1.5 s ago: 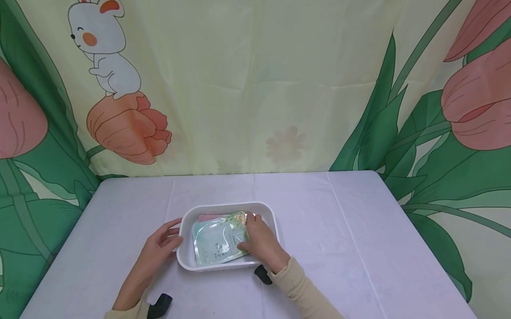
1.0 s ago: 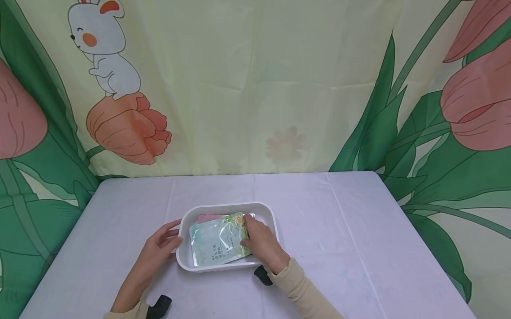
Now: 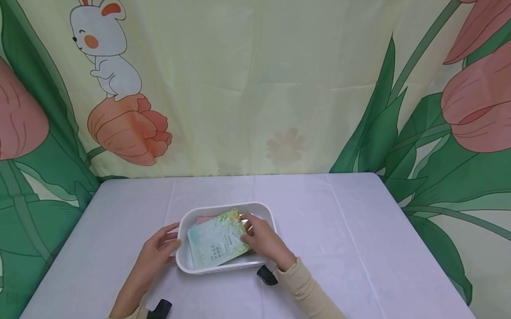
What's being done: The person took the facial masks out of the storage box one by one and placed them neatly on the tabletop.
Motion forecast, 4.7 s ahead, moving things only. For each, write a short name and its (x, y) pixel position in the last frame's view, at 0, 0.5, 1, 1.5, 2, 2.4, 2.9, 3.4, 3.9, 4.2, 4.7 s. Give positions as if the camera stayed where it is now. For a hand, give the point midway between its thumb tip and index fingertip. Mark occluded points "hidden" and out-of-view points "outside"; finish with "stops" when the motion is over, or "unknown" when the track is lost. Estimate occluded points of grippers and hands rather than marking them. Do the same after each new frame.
green facial mask packet: (218, 239) (219, 239) (226, 232) (234, 223) (247, 212) (258, 204) (270, 196) (281, 191) (291, 190) stops
right hand: (242, 229) (242, 229) (248, 222) (257, 215) (270, 206) (281, 200) (294, 193) (305, 189) (315, 189) stops

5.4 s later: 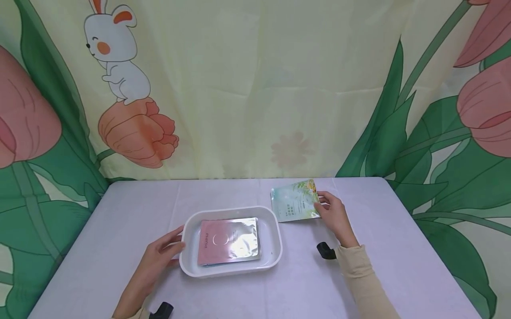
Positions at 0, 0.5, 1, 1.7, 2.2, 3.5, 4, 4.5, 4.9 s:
right hand: (319, 199) (316, 202) (316, 204) (318, 202) (313, 199) (285, 204) (271, 214) (260, 222) (256, 228)

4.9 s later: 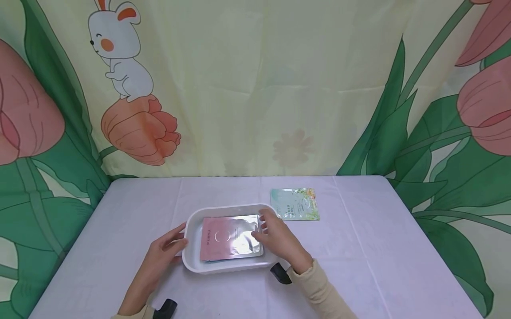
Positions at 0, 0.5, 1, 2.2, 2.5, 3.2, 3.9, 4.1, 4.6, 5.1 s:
right hand: (258, 225) (254, 229) (254, 235) (255, 232) (255, 230) (250, 232) (247, 232) (247, 230) (249, 226) (254, 222)

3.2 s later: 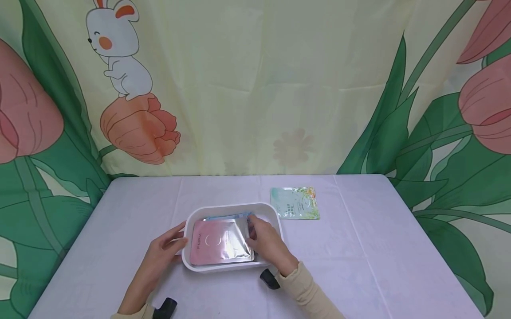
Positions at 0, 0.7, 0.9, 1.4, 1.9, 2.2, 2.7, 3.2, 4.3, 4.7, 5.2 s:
pink and silver facial mask packet: (223, 241) (223, 241) (223, 240) (225, 239) (230, 236) (233, 231) (242, 223) (254, 218) (282, 202) (291, 200) (300, 198)
right hand: (249, 231) (246, 231) (247, 229) (248, 225) (254, 221) (257, 218) (267, 212) (279, 207) (309, 195) (318, 194) (329, 190)

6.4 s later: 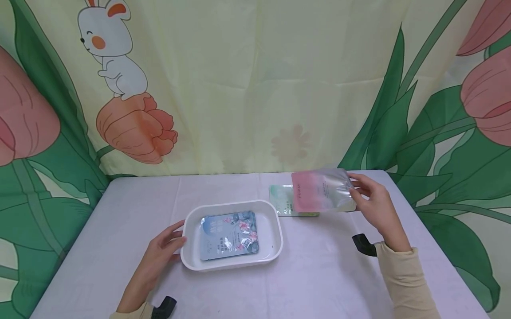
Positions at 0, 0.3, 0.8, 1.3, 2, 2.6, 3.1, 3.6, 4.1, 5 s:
pink and silver facial mask packet: (323, 191) (330, 190) (337, 192) (340, 195) (341, 196) (341, 197) (341, 200) stops
right hand: (352, 181) (358, 181) (362, 182) (367, 184) (370, 188) (371, 190) (368, 195) (368, 196) (367, 193) (353, 184)

